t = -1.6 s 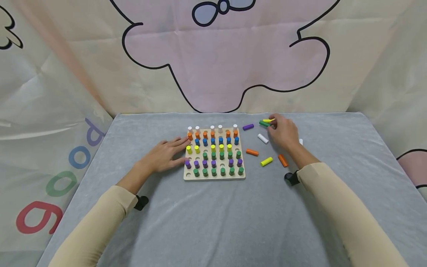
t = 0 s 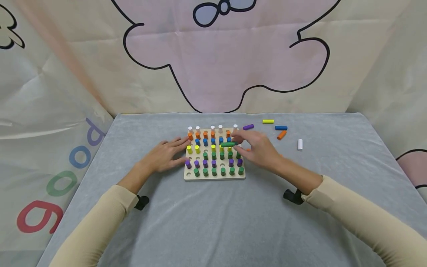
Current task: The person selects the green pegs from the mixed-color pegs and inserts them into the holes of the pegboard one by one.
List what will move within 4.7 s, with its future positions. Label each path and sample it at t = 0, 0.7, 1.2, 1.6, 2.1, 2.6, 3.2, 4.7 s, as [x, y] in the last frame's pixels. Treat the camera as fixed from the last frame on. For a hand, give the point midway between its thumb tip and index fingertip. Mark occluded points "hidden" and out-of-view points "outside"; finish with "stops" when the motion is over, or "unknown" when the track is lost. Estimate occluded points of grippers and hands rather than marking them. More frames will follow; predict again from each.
green cylindrical peg: [228, 145] [218, 157] [212, 159] [209, 157] [202, 158] [191, 165] [188, 169] [188, 173]
right hand: [235, 142] [222, 154] [216, 156] [210, 156] [200, 158] [190, 162] [186, 167] unknown

